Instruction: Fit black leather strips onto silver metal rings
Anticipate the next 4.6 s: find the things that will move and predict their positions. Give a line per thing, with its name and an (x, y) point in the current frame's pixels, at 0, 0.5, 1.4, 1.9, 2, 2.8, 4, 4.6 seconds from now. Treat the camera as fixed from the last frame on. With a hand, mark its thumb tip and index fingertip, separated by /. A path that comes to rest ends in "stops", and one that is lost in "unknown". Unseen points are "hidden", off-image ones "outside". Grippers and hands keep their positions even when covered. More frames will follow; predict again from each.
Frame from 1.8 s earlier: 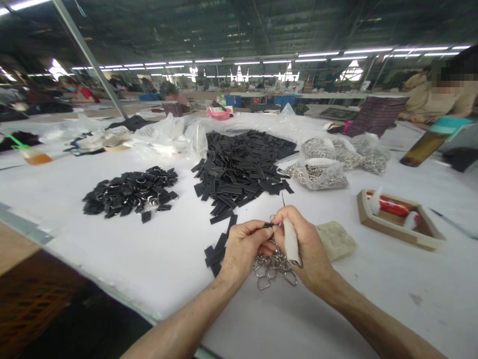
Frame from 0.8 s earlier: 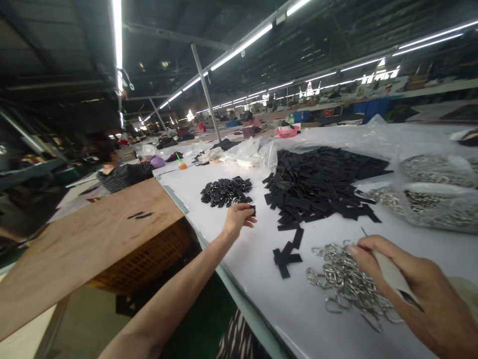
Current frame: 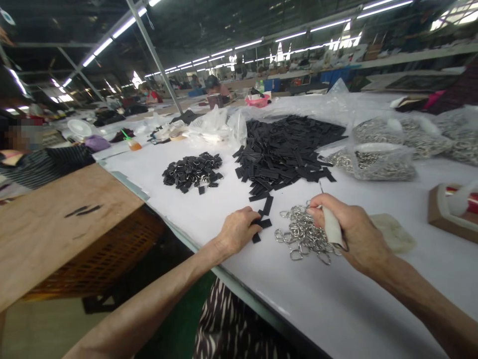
awl with white wrapped handle: (332, 226) (327, 228) (321, 230) (296, 242) (283, 247) (315, 288) (302, 223) (309, 228)
black leather strip: hidden (256, 215) (288, 242) (230, 209) (229, 210) (285, 195) (297, 210) (290, 200)
silver metal D-ring: hidden hidden hidden hidden hidden (293, 254) hidden (291, 199)
left hand: (260, 226)/(263, 223) (258, 218)/(261, 218) (291, 221)/(302, 234) (235, 208)/(234, 208) (234, 209)/(233, 210) (288, 194)/(286, 194) (300, 215)/(309, 214) (293, 203)/(295, 196)
right hand: (311, 215)/(314, 221) (304, 217)/(308, 225) (297, 223)/(301, 223) (280, 232)/(280, 233) (273, 237)/(273, 239) (303, 258)/(300, 265) (304, 205)/(299, 205) (306, 210)/(300, 215)

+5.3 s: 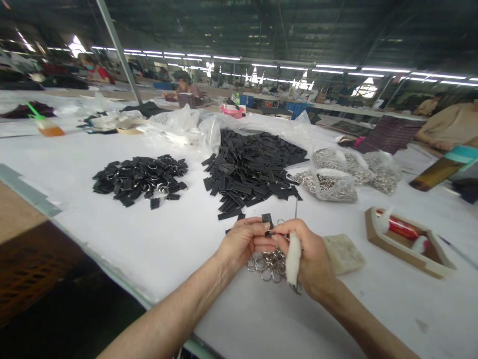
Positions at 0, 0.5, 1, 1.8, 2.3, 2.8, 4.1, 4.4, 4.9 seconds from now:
awl with white wrapped handle: (294, 257) (298, 235) (297, 234) (300, 233) (303, 234) (299, 234) (296, 237) (331, 222) (421, 241)
black leather strip: (267, 223) (277, 218) (276, 220) (277, 221) (278, 227) (277, 225) (275, 226) (274, 228) (280, 234)
silver metal D-ring: (269, 229) (278, 226) (278, 227) (279, 229) (278, 235) (278, 238) (276, 238) (274, 240) (280, 246)
left hand: (272, 228)/(269, 225) (283, 228)/(287, 228) (283, 227)/(285, 230) (282, 227)/(283, 233) (283, 233)/(282, 230) (284, 231)/(287, 236) (281, 230)/(280, 235) (280, 232)/(280, 237) (285, 236)/(284, 241)
right hand: (278, 236)/(277, 235) (284, 228)/(288, 225) (284, 226)/(289, 224) (284, 228)/(287, 223) (286, 231)/(292, 228) (284, 234)/(290, 229) (282, 233)/(286, 230) (301, 213)/(311, 221) (367, 228)/(371, 240)

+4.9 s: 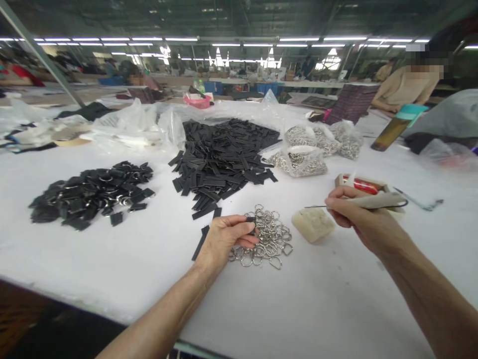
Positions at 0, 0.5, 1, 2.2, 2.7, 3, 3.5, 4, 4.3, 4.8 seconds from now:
awl with white wrapped handle: (370, 201) (372, 201) (354, 205) (360, 214) (349, 217) (346, 217) (378, 223) (322, 252) (315, 256) (310, 252)
black leather strip: (251, 223) (262, 223) (270, 226) (282, 237) (285, 242) (285, 246) (278, 242) (228, 226) hidden hidden
silver metal D-ring: (252, 234) (271, 232) (276, 235) (291, 247) (292, 248) (292, 249) (289, 248) (236, 229) hidden hidden
left hand: (256, 224)/(256, 229) (265, 226)/(262, 221) (276, 229)/(269, 224) (287, 241)/(291, 244) (288, 245)/(294, 248) (288, 247)/(292, 254) (283, 242)/(285, 250) (232, 231)/(233, 234) (142, 220)/(135, 201) (211, 237)/(207, 239)
right hand: (327, 199)/(332, 209) (342, 211)/(341, 214) (333, 215)/(332, 217) (314, 221)/(322, 226) (306, 227)/(313, 232) (307, 229)/(314, 235) (322, 209)/(325, 213) (300, 235)/(295, 226) (296, 238)/(290, 229) (293, 235)/(295, 239)

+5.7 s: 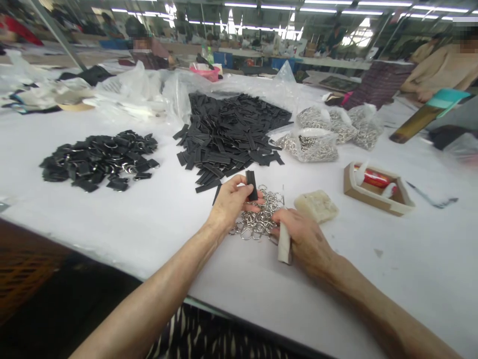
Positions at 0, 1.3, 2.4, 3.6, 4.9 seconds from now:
awl with white wrapped handle: (285, 239) (308, 215) (289, 234) (290, 240) (306, 216)
black leather strip: (252, 185) (272, 216) (270, 219) (265, 205) (275, 204)
silver metal D-ring: hidden (287, 201) (277, 210) (266, 211) (276, 212)
left hand: (255, 189)/(254, 188) (278, 218)/(278, 219) (276, 220)/(280, 200) (268, 206)/(260, 201) (278, 211)/(281, 222)
right hand: (276, 229)/(274, 229) (292, 202)/(296, 199) (277, 220)/(277, 211) (277, 219)/(273, 216) (283, 207)/(292, 202)

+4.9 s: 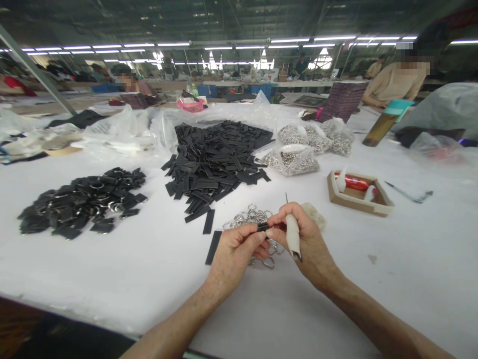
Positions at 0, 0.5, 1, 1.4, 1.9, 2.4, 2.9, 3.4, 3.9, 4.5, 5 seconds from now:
awl with white wrapped handle: (293, 235) (293, 230) (293, 233) (285, 244) (286, 238) (286, 240) (295, 231) (297, 227) stops
left hand: (266, 234)/(271, 245) (270, 234)/(274, 235) (267, 233)/(270, 226) (266, 233)/(268, 223) (266, 232)/(261, 227) (266, 232)/(261, 230) (259, 225)/(254, 223) (256, 222)/(256, 219) (260, 230)/(266, 230) (265, 233)/(266, 232) (269, 233)/(268, 236)

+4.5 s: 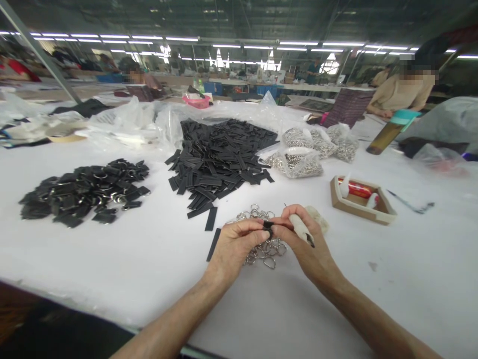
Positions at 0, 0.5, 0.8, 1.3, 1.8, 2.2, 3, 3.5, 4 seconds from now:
awl with white wrapped handle: (301, 228) (304, 231) (301, 233) (294, 234) (305, 223) (296, 230) (291, 234) stops
left hand: (270, 233)/(271, 233) (273, 234)/(272, 237) (270, 233)/(262, 228) (267, 232)/(255, 219) (262, 222)/(263, 217) (273, 237)/(280, 232) (270, 232)/(270, 233) stops

